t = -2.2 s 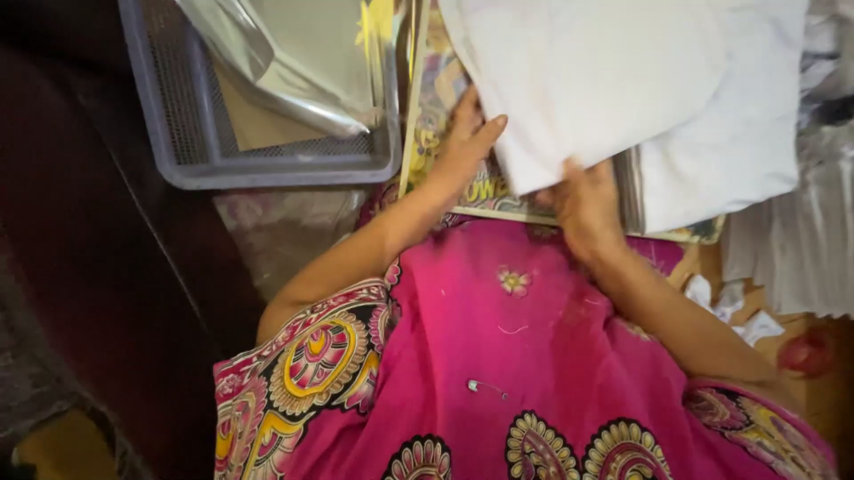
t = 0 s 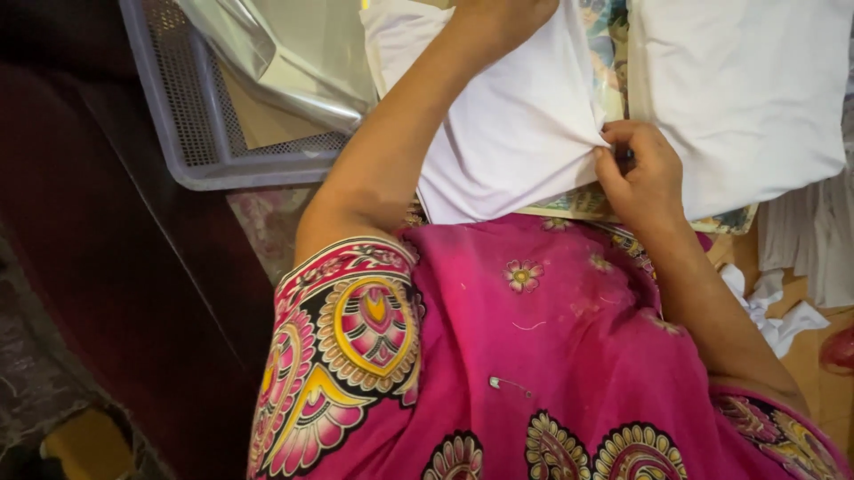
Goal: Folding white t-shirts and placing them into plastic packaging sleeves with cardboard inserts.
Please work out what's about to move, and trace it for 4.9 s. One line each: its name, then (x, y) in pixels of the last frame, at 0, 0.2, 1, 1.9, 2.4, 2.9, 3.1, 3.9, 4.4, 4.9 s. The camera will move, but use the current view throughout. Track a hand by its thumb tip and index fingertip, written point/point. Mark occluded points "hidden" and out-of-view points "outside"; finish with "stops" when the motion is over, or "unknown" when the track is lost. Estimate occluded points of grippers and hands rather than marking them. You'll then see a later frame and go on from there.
folded white t-shirt with cardboard insert: (510, 107) (509, 101) (488, 94) (464, 112) (495, 120) (508, 104) (524, 114) (698, 112) (713, 160) (727, 204)
clear plastic sleeve: hidden hidden hidden hidden hidden hidden hidden (307, 43) (319, 49) (455, 55)
right hand: (597, 147)/(605, 138) (606, 147)/(609, 135) (593, 146)/(602, 103) (578, 164)/(581, 120) (605, 161)/(598, 132) (560, 112)/(564, 85) (558, 125)/(554, 98) (749, 175)/(750, 142) unknown

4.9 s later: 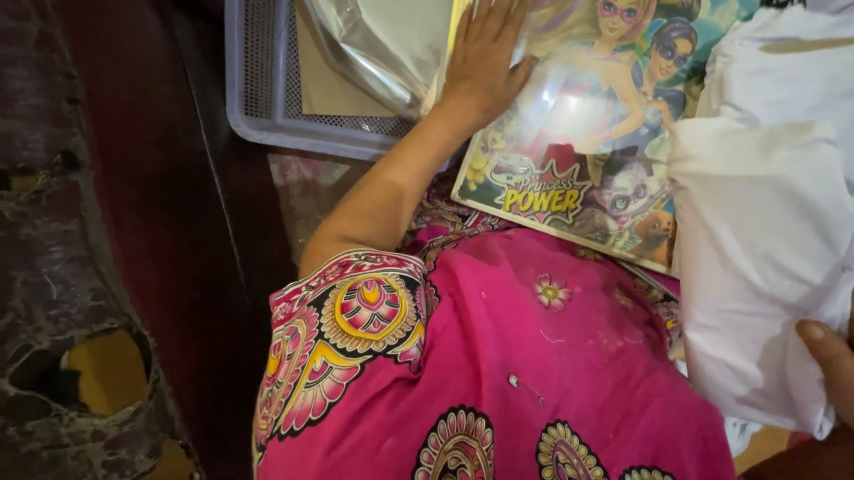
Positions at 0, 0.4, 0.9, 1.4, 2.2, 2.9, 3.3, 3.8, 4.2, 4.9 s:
folded white t-shirt with cardboard insert: (766, 267) (720, 244) (713, 233) (706, 227) (768, 216) (677, 189) (720, 194) (780, 218) (760, 227) (668, 219)
clear plastic sleeve: (540, 67) (585, 103) (586, 109) (587, 117) (583, 120) (580, 122) (593, 118) (669, 103) (615, 123) (621, 91)
left hand: (534, 57)/outside (591, 58)/(600, 33) (597, 134)/(620, 110) (578, 142)/(576, 128) unknown
right hand: (802, 321)/(826, 275) (768, 291)/(764, 260) (757, 277)/(756, 252) (750, 268)/(747, 243) (796, 281)/(799, 252) (720, 225)/(716, 206) (759, 245)/(760, 225) (807, 279)/(813, 248) (791, 285)/(793, 257) (719, 258)/(711, 233)

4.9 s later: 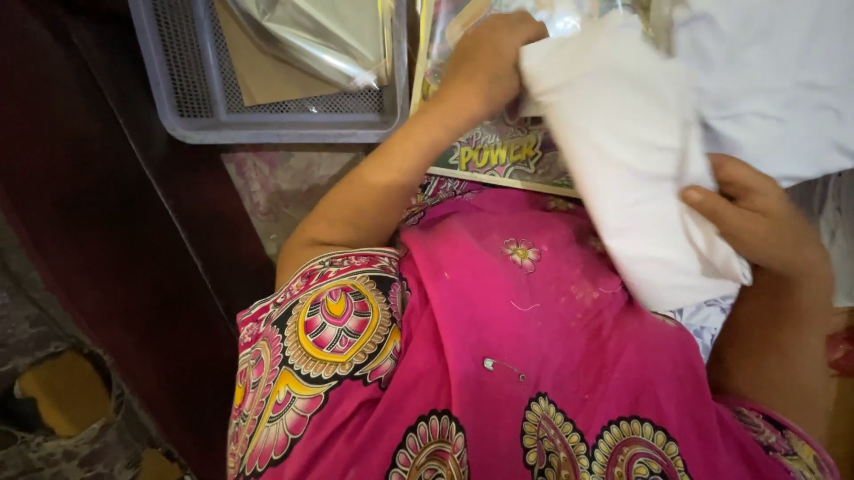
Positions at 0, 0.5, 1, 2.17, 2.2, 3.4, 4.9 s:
folded white t-shirt with cardboard insert: (634, 163) (635, 127) (610, 98) (565, 64) (564, 64) (551, 79) (533, 56)
clear plastic sleeve: (560, 33) (582, 8) (593, 1) (545, 11) (545, 11) (547, 20) outside
left hand: (526, 60)/(543, 52) (569, 30)/(556, 28) (575, 51)/(577, 48) (499, 110)/(504, 113) (498, 109)/(505, 112) (479, 125)/(466, 66) (488, 124)/(477, 74)
right hand: (690, 195)/(680, 171) (676, 147)/(666, 129) (636, 135)/(631, 112) (613, 82)/(613, 48) (610, 84)/(610, 49) (636, 105)/(657, 61) (462, 66)/outside

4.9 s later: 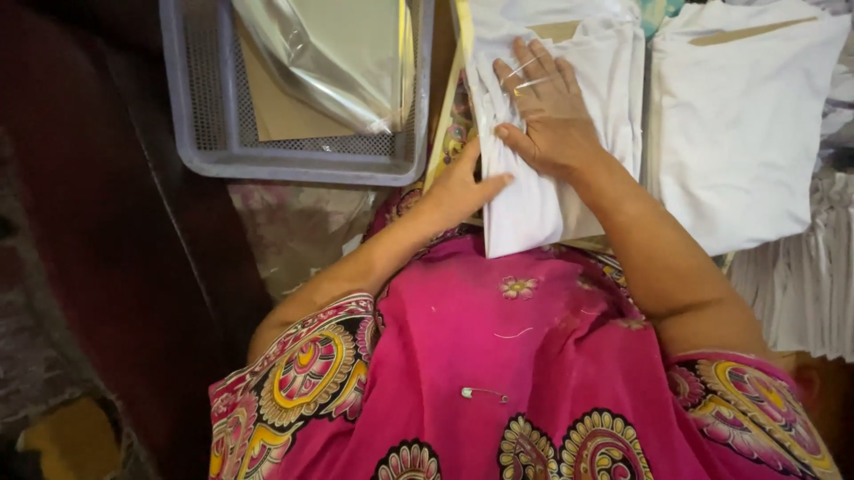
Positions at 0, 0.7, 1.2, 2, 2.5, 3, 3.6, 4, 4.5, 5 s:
folded white t-shirt with cardboard insert: (554, 123) (550, 130) (539, 147) (543, 148) (691, 52) (616, 94) (582, 113) (581, 115) (583, 119) (580, 106)
clear plastic sleeve: (554, 67) (555, 90) (546, 118) (548, 132) (691, 74) (624, 36) (582, 129) (581, 130) (583, 133) (583, 118)
left hand: (508, 177)/(498, 131) (485, 164)/(477, 123) (474, 175)/(473, 155) (472, 234)/(474, 226) outside/(625, 9) (564, 118)/(569, 117) (461, 174)/(517, 152) (487, 164)/(515, 151) stops
right hand: (494, 128)/(496, 63) (616, 167)/(632, 133) (603, 183)/(600, 180) (585, 255)/(587, 255) unknown

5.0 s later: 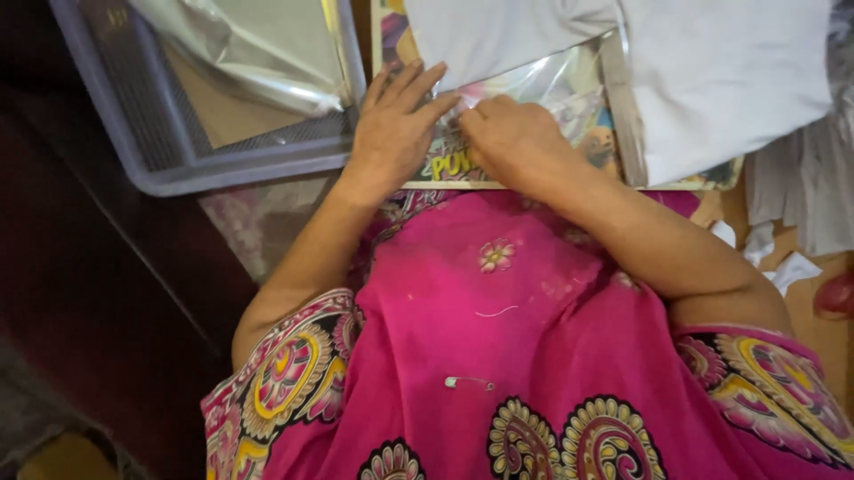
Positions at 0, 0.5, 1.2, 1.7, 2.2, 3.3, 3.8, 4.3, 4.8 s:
folded white t-shirt with cardboard insert: (507, 29) (504, 20) (510, 30) (509, 25) (498, 42) (494, 16) (491, 17) (489, 9) (461, 2)
clear plastic sleeve: (514, 43) (510, 34) (513, 43) (514, 39) (499, 55) (492, 29) (491, 17) (489, 9) (461, 2)
left hand: (432, 118)/(455, 97) (431, 118)/(454, 96) (431, 125)/(451, 101) (435, 118)/(451, 98) (415, 130)/(427, 116) (406, 202)/(421, 163) (410, 157)/(410, 148) (411, 109)/(399, 67) (423, 154)/(401, 88)
right hand: (476, 144)/(470, 115) (479, 146)/(475, 125) (478, 151)/(482, 139) (474, 147)/(478, 133) (636, 249)/(644, 251) (557, 191)/(550, 167) (572, 138)/(571, 140) (568, 108)/(585, 107) (560, 100)/(571, 96)

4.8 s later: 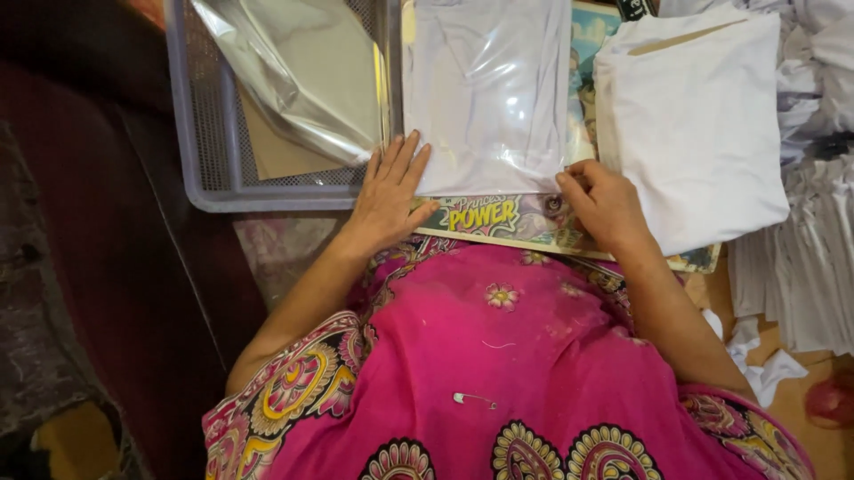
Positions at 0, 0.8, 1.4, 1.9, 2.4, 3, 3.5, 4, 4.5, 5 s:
folded white t-shirt with cardboard insert: (486, 91) (584, 100) (465, 127) (533, 67) hidden hidden hidden hidden hidden hidden
clear plastic sleeve: (486, 91) (584, 100) (465, 127) (533, 67) hidden hidden hidden hidden hidden hidden
clear plastic sleeve: hidden hidden hidden hidden (318, 67) (340, 87) (430, 86) (533, 143) (535, 155) (540, 132)
left hand: (439, 204)/(429, 148) (465, 215)/(476, 205) (404, 209)/(417, 227) (522, 73)/(497, 95) (441, 3)/(443, 14) (359, 113)/(350, 107) (433, 90)/(426, 82) (510, 180)/(519, 157) (510, 180)/(507, 169) (545, 206)/(543, 189)
right hand: (559, 175)/(568, 174) (572, 186)/(536, 179) (538, 234)/(526, 228) (549, 233)/(536, 231) (556, 235)/(546, 235) (559, 224)/(549, 222) (549, 234)/(538, 229) (531, 235)/(523, 209) (524, 231)/(518, 207) (569, 182)/(572, 160)

